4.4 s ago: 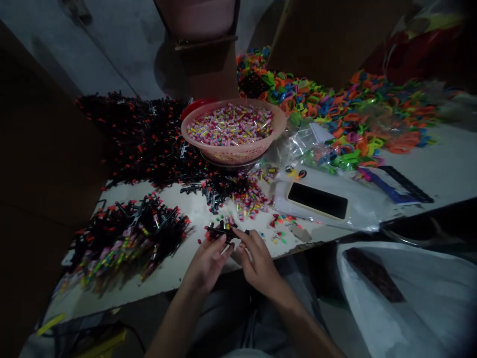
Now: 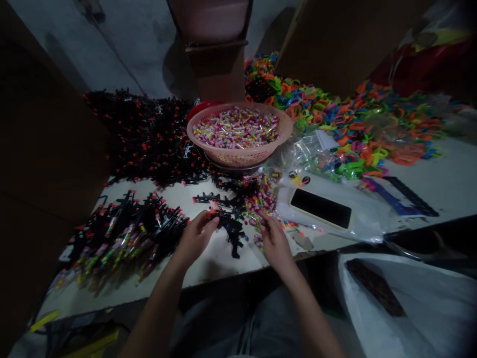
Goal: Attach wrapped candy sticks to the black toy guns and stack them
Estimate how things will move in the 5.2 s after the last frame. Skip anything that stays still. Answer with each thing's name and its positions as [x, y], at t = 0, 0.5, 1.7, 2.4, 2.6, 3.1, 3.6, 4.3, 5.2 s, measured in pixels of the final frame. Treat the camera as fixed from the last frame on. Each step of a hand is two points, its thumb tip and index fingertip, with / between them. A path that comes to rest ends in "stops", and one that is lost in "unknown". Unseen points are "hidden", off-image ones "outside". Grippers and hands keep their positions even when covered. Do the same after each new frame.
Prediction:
black toy gun: [219, 216] [215, 234] [219, 236] [215, 238] [218, 239] [221, 243] [184, 230] [80, 242] hidden
wrapped candy stick: [262, 223] [237, 277] [257, 251] [244, 250] [244, 252] [244, 256] [205, 246] hidden hidden
left hand: [219, 220]/[214, 221] [218, 232]/[211, 226] [229, 243]/[219, 228] [235, 252]/[222, 234] [236, 252]/[223, 235] [239, 250]/[235, 243] [200, 233]/[194, 226] [88, 239]/[95, 241] [203, 226]/[214, 213]
right hand: [262, 226]/[258, 214] [236, 267]/[238, 267] [254, 251]/[258, 251] [250, 252]/[246, 252] [251, 252]/[247, 257] [243, 260]/[243, 258] [279, 214]/[287, 198] [297, 207]/[309, 196] [250, 236]/[251, 234]

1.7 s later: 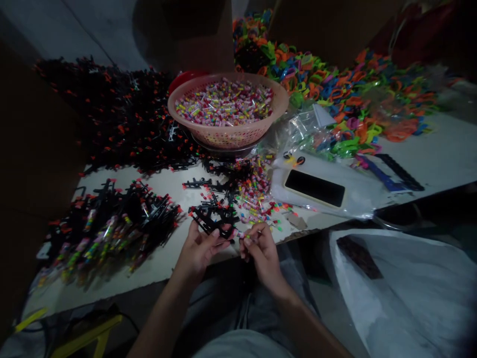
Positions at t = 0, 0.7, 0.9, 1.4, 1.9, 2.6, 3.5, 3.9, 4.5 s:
black toy gun: [211, 225] [207, 227] [209, 228] [213, 231] [172, 221] [49, 245] hidden hidden hidden
wrapped candy stick: [252, 237] [238, 237] [239, 239] [239, 241] [197, 236] hidden hidden hidden hidden
black toy gun: hidden hidden hidden hidden [208, 208] [208, 208] [206, 207] [200, 213] [201, 229]
wrapped candy stick: hidden hidden hidden hidden hidden hidden [246, 218] [233, 231] [231, 237]
left hand: [222, 231]/[212, 216] [229, 240]/[214, 222] [230, 240]/[215, 223] [233, 237]/[229, 230] [190, 223]/[184, 216] [57, 241]/[71, 241] [195, 215]/[205, 201] [213, 220]/[207, 212] [219, 234]/[203, 224]
right hand: [248, 237]/[253, 236] [244, 239]/[240, 239] [246, 238]/[242, 243] [238, 245]/[238, 244] [273, 197]/[282, 180] [291, 189]/[303, 176] [245, 221]/[245, 219] [236, 233]/[232, 228] [235, 243]/[230, 240]

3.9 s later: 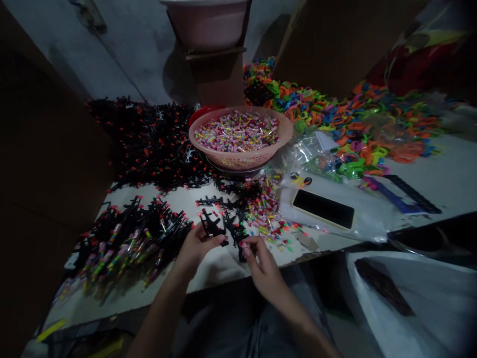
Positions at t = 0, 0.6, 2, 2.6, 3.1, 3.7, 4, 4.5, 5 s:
black toy gun: [213, 228] [214, 243] [216, 250] [114, 223] hidden hidden hidden hidden hidden
wrapped candy stick: [245, 247] [243, 252] [242, 260] hidden hidden hidden hidden hidden hidden
black toy gun: [237, 235] [237, 235] [237, 235] [237, 235] [240, 239] [220, 239] [215, 242] [213, 244] [216, 249]
wrapped candy stick: hidden hidden hidden hidden [263, 238] [247, 253] [245, 256] [240, 256] [240, 256]
left hand: [226, 235]/[220, 226] [233, 248]/[217, 238] [237, 250]/[229, 242] [136, 220]/[120, 215] [245, 251]/[239, 235] [237, 250]/[227, 238] [235, 251]/[226, 237] [233, 250]/[225, 240] [235, 251]/[236, 244]
right hand: [248, 249]/[244, 244] [247, 258]/[242, 255] [241, 264]/[238, 263] [264, 236]/[265, 233] [262, 241]/[261, 236] [246, 256]/[249, 253] [244, 259]/[248, 263] [243, 262]/[238, 265] [241, 260]/[239, 260]

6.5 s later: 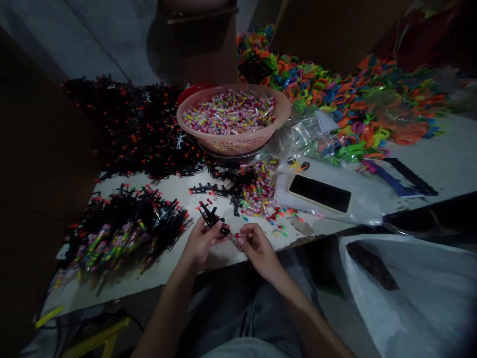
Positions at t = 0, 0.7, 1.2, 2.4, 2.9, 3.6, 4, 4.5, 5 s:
black toy gun: [213, 220] [210, 232] [207, 234] hidden hidden hidden hidden hidden hidden
black toy gun: [205, 190] [205, 190] [205, 190] [202, 193] [205, 200] [212, 249] [201, 250] [193, 248] [194, 248]
wrapped candy stick: hidden hidden hidden [249, 226] [245, 231] [227, 258] [229, 247] [223, 255] [222, 252]
left hand: [224, 223]/[219, 220] [230, 238]/[217, 230] [226, 235]/[220, 229] [198, 198]/[200, 187] [199, 210]/[205, 197] [217, 273]/[223, 255] [213, 252]/[214, 247] [215, 255]/[202, 244] [215, 256]/[203, 243]
right hand: [239, 239]/[242, 235] [244, 240]/[240, 239] [232, 243]/[233, 237] [250, 227]/[252, 225] [242, 234]/[240, 224] [218, 264]/[222, 274] [229, 246]/[226, 251] [226, 256]/[224, 258] [227, 255]/[227, 259]

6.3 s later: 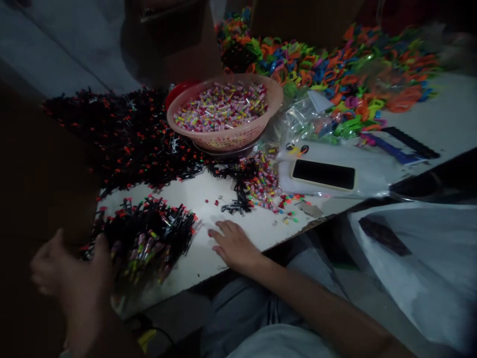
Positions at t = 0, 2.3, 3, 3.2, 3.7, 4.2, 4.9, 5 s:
black toy gun: [235, 207] [206, 224] [206, 239] [207, 238] [183, 233] hidden hidden hidden
wrapped candy stick: hidden hidden [233, 240] [234, 235] [205, 246] hidden hidden hidden
black toy gun: hidden [237, 195] [237, 195] [237, 195] [237, 195] [237, 195] [209, 225] [207, 229]
wrapped candy stick: hidden hidden hidden hidden hidden [257, 207] [243, 224] [236, 230]
left hand: [103, 236]/[71, 222] [223, 233]/[214, 227] [228, 243]/[213, 235] [227, 237]/[220, 231] [196, 230]/[190, 230] [213, 208]/[207, 199] [222, 227]/[216, 220] [222, 230]/[212, 222]
right hand: [214, 248]/[209, 231] outside/[287, 339] [237, 242]/[234, 242] [232, 243]/[232, 236] [222, 242]/[226, 230] [255, 209]/[253, 208] [240, 227]/[235, 217] [237, 231]/[236, 227]

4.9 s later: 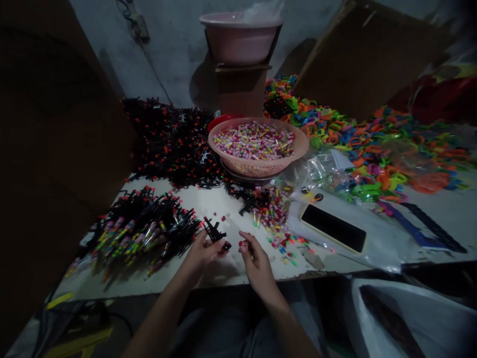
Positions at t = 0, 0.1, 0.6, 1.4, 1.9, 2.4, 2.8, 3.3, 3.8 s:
black toy gun: [215, 234] [213, 236] [212, 240] [212, 242] [169, 225] [144, 206] hidden hidden hidden
wrapped candy stick: [244, 246] [237, 249] [237, 252] [232, 254] hidden hidden hidden hidden hidden
small bunch of black toy guns: hidden hidden hidden [250, 198] [250, 198] [247, 196] [237, 203] [238, 206] [237, 222]
bunch of black toy guns: hidden hidden hidden hidden hidden [202, 172] [197, 172] [209, 181] [218, 197]
left hand: [226, 240]/[221, 232] [226, 242]/[218, 232] [226, 246]/[216, 236] [227, 247]/[217, 241] [184, 222]/[172, 217] [161, 207]/[155, 196] [213, 164]/[201, 159] [223, 174]/[210, 169] [226, 182]/[216, 179]
right hand: [242, 246]/[239, 236] [238, 249]/[238, 245] [240, 249]/[236, 252] [228, 260]/[232, 253] [240, 238]/[249, 223] [253, 196]/[258, 190] [246, 205]/[249, 196] [247, 209]/[249, 199] [254, 214]/[256, 203]

